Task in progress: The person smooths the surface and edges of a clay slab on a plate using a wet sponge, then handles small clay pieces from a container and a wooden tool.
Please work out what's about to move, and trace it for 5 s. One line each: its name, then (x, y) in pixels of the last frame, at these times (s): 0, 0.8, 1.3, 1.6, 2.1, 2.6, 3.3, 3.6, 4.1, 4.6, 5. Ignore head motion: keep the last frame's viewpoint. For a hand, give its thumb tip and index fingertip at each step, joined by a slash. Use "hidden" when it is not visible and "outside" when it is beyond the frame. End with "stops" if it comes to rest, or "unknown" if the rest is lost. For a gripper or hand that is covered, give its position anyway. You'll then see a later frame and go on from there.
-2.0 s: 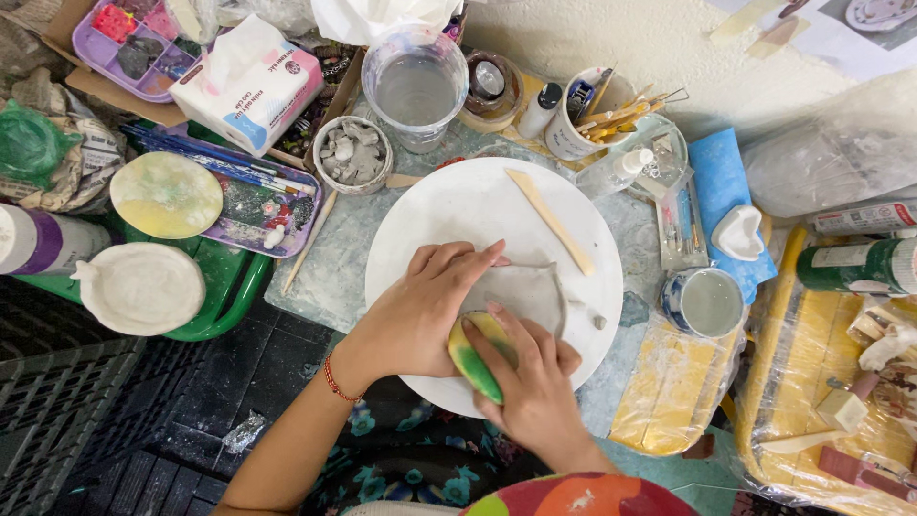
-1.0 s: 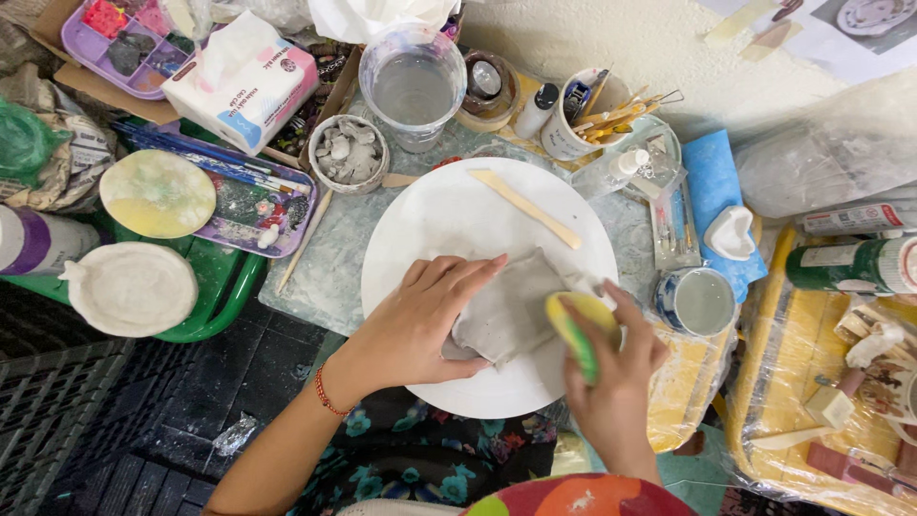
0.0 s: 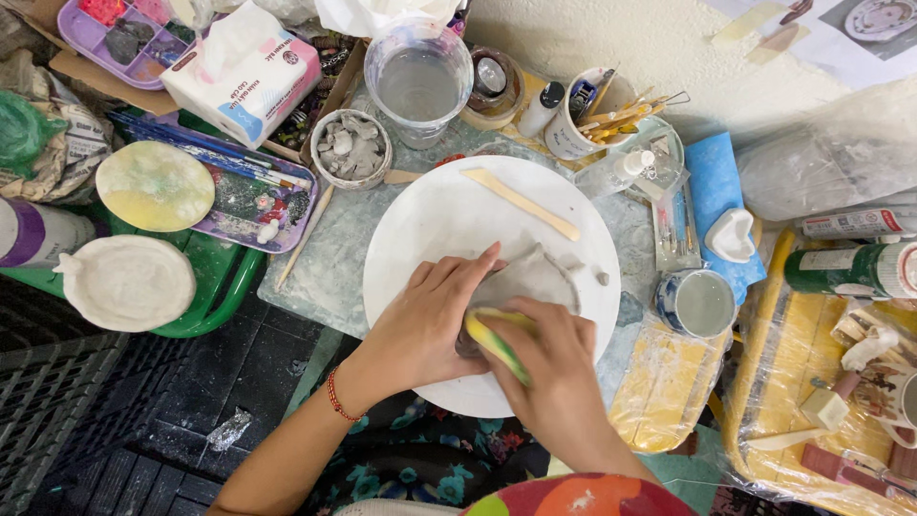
yellow-green round sponge: (497, 338) (498, 334) (588, 340) (580, 344) (571, 298) (530, 306) (526, 313) (604, 299) (497, 319) (520, 317) (494, 315)
left hand: (493, 368)/(494, 243) (491, 368)/(492, 244) (496, 372)/(490, 243) (495, 372)/(491, 244) (495, 369)/(491, 243) (494, 372)/(488, 242) (483, 370)/(495, 233) (479, 368)/(496, 229) (478, 352)/(504, 238) (474, 364)/(501, 240) (480, 359)/(502, 241)
right hand: (494, 360)/(490, 323) (499, 349)/(493, 314) (610, 315)/(601, 298) (574, 336)/(600, 300) (552, 337)/(555, 288) (535, 347)/(510, 310) (532, 357)/(502, 326) (579, 340)/(562, 308) (503, 371)/(461, 328) (513, 367)/(487, 337) (508, 367)/(469, 331)

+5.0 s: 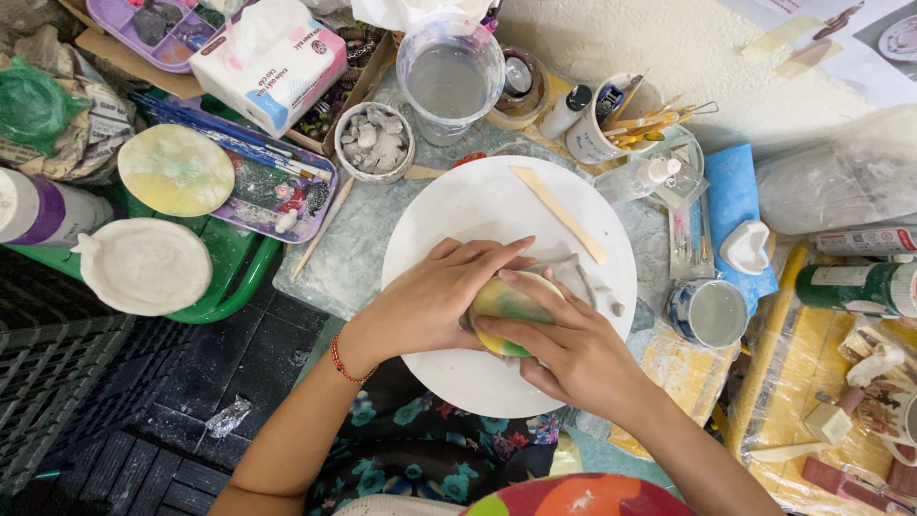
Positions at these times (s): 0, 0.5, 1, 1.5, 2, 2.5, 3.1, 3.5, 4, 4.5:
yellow-green round sponge: (514, 311) (626, 320) (561, 337) (604, 338) (595, 339) (584, 334) (614, 324) (536, 298) (618, 294) (537, 279)
left hand: (499, 355)/(529, 238) (493, 366)/(534, 229) (515, 371)/(544, 255) (504, 367)/(543, 258) (513, 365)/(538, 256) (521, 366)/(539, 252) (519, 356)/(541, 255) (516, 365)/(531, 251) (517, 365)/(528, 245) (519, 366)/(523, 238)
right hand: (525, 364)/(489, 326) (626, 360)/(599, 325) (564, 381)/(538, 348) (598, 379)/(572, 338) (600, 375)/(564, 343) (581, 369)/(552, 341) (606, 361)/(589, 328) (525, 349)/(508, 307) (603, 333)/(590, 290) (524, 326)/(508, 284)

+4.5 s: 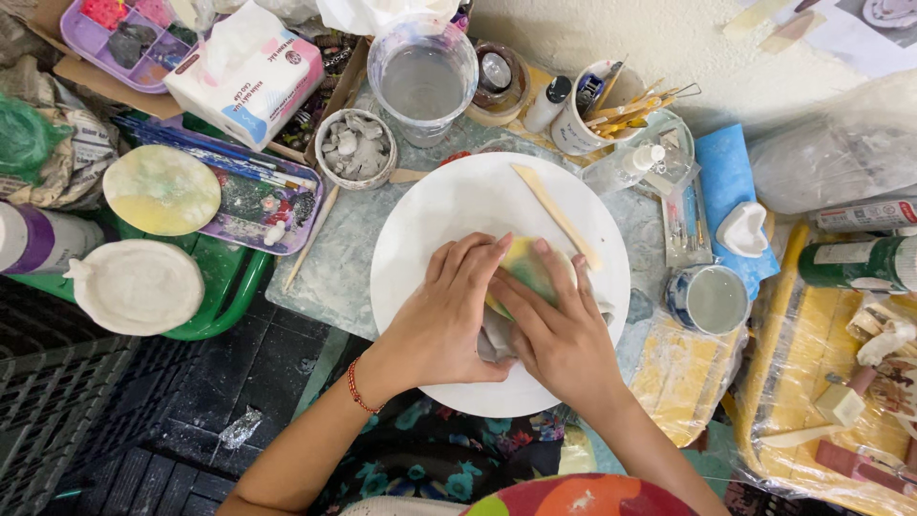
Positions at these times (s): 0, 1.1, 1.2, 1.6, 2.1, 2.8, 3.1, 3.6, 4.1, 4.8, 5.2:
yellow-green round sponge: (524, 275) (609, 291) (581, 281) (612, 289) (540, 291) (718, 342) (690, 357) (689, 370) (692, 345) (685, 355) (683, 363)
small lump of gray clay: (608, 317) (608, 317) (608, 317) (608, 317) (608, 317) (608, 317) (557, 287) (465, 234) (361, 174) (361, 156) (418, 200)
left hand: (511, 364)/(504, 235) (509, 363)/(519, 241) (510, 363)/(521, 242) (508, 364)/(521, 240) (505, 364)/(516, 241) (522, 375)/(484, 261) (594, 335)/(625, 277) (600, 327)/(618, 307) (361, 176)/(360, 160) (369, 157)/(371, 139) (403, 209)/(412, 184)
right hand: (515, 323)/(494, 282) (591, 326)/(580, 289) (571, 325)/(559, 282) (584, 323)/(575, 291) (526, 335)/(513, 291) (721, 368)/(750, 342) (713, 384)/(735, 358) (705, 403)/(726, 374) (710, 363)/(723, 341) (706, 375)/(710, 351) (697, 400)/(711, 366)

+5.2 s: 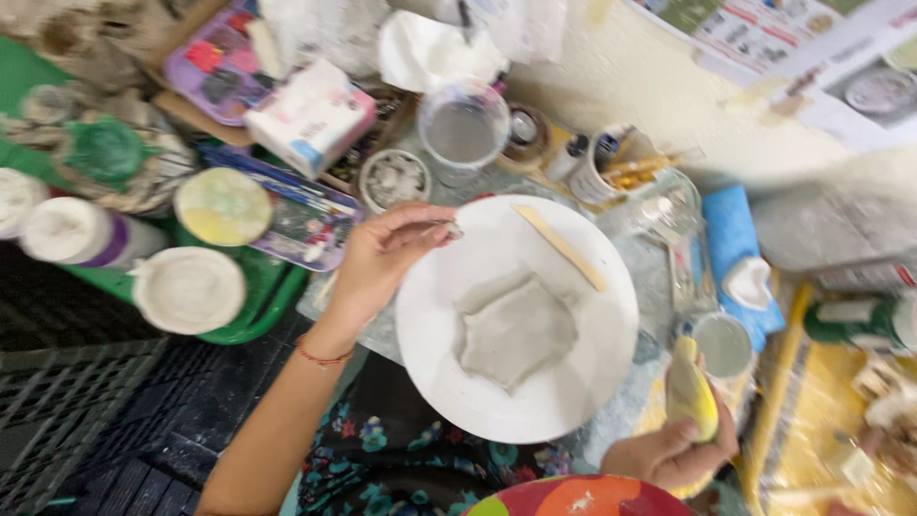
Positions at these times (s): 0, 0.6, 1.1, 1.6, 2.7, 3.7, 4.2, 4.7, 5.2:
yellow-green round sponge: (689, 391) (665, 365) (643, 368) (651, 360) hidden hidden (649, 371) (649, 371) (631, 358)
small cup of clay scraps: (396, 182) (396, 182) (396, 182) (396, 182) (396, 182) (394, 188) (355, 243) (431, 330) (636, 457)
small lump of gray clay: (453, 229) (495, 302) (512, 337) (504, 329) hidden hidden hidden hidden hidden
left hand: (439, 236)/(448, 215) (486, 312)/(494, 264) (499, 341)/(519, 291) (496, 344)/(510, 311) (386, 194)/(379, 171) (411, 218)/(376, 136) (398, 276)/(326, 188) (463, 385)/(409, 274) (631, 511)/(652, 413)
right hand: (703, 425)/(716, 397) (668, 389)/(683, 361) (637, 399)/(659, 371) (643, 392)/(665, 370) (589, 330)/(608, 302) (596, 341)/(603, 313) (596, 337)/(606, 323) (571, 339)/(582, 325) (642, 406)/(667, 386)

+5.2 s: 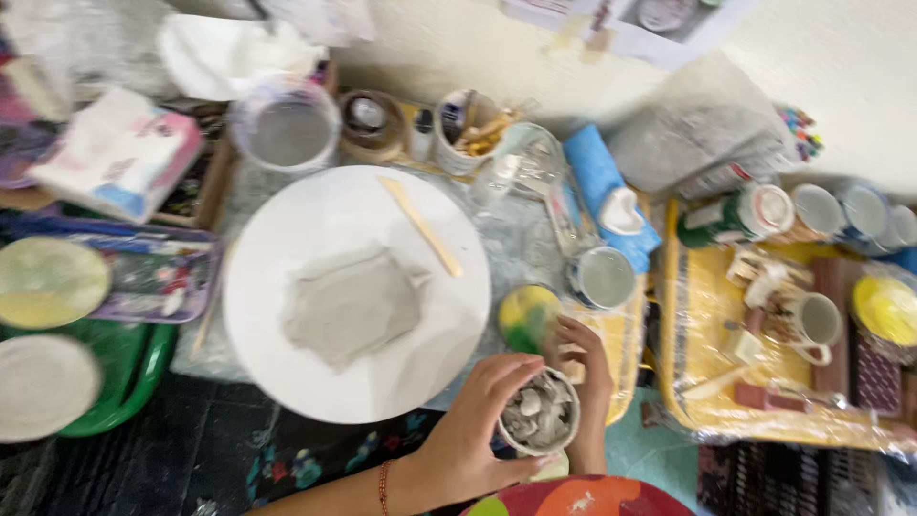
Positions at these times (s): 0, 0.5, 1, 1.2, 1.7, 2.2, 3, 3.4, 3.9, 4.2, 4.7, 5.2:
yellow-green round sponge: (529, 318) (495, 250) stops
small cup of clay scraps: (539, 411) (516, 379) (526, 365) stops
left hand: (546, 463)/(536, 367) (530, 414)/(522, 339) (504, 390)/(514, 353) (441, 415)/(434, 374) (145, 372)/(131, 357) (73, 358)/(52, 339) (220, 293)/(221, 241) (372, 234)/(400, 182) (358, 237)/(376, 202) (331, 232)/(363, 180) (493, 287)/(514, 241) (542, 380)/(624, 336)
right hand: (550, 360)/(564, 334) (554, 340)/(549, 328) (535, 381)/(545, 326) (521, 348)/(524, 332) (354, 339)/(343, 300) (291, 327)/(248, 282) (473, 127)/(466, 93) (523, 148)/(524, 103) (493, 134)/(482, 109) (546, 126)/(509, 80) (635, 265)/(629, 228) (665, 380)/(669, 347)

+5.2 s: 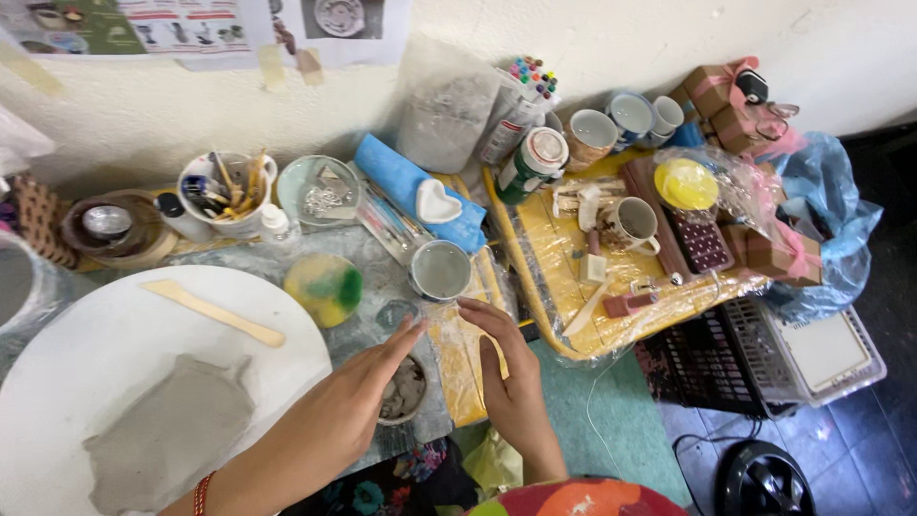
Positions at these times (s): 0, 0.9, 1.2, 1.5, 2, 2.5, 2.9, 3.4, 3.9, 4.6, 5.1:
round white turntable plate: (160, 409) (160, 409) (160, 409) (160, 409) (163, 439) outside outside (183, 481) (219, 422) (181, 440) (177, 437)
gray clay slab: (169, 434) (169, 434) (169, 434) (169, 434) (174, 451) outside outside (188, 484) (216, 430) (176, 449) (172, 447)
left hand: (366, 403)/(412, 324) (262, 451)/(259, 411) outside/(65, 484) outside outside outside outside outside outside (16, 413)/(1, 403) (8, 432)/(0, 416)
right hand: (479, 339)/(462, 311) (357, 376)/(342, 344) (240, 446)/(204, 412) (209, 442)/(175, 401) (196, 403)/(196, 355) outside outside (205, 442)/(197, 397) (241, 392)/(241, 357) (236, 411)/(241, 376) (237, 414)/(238, 381)

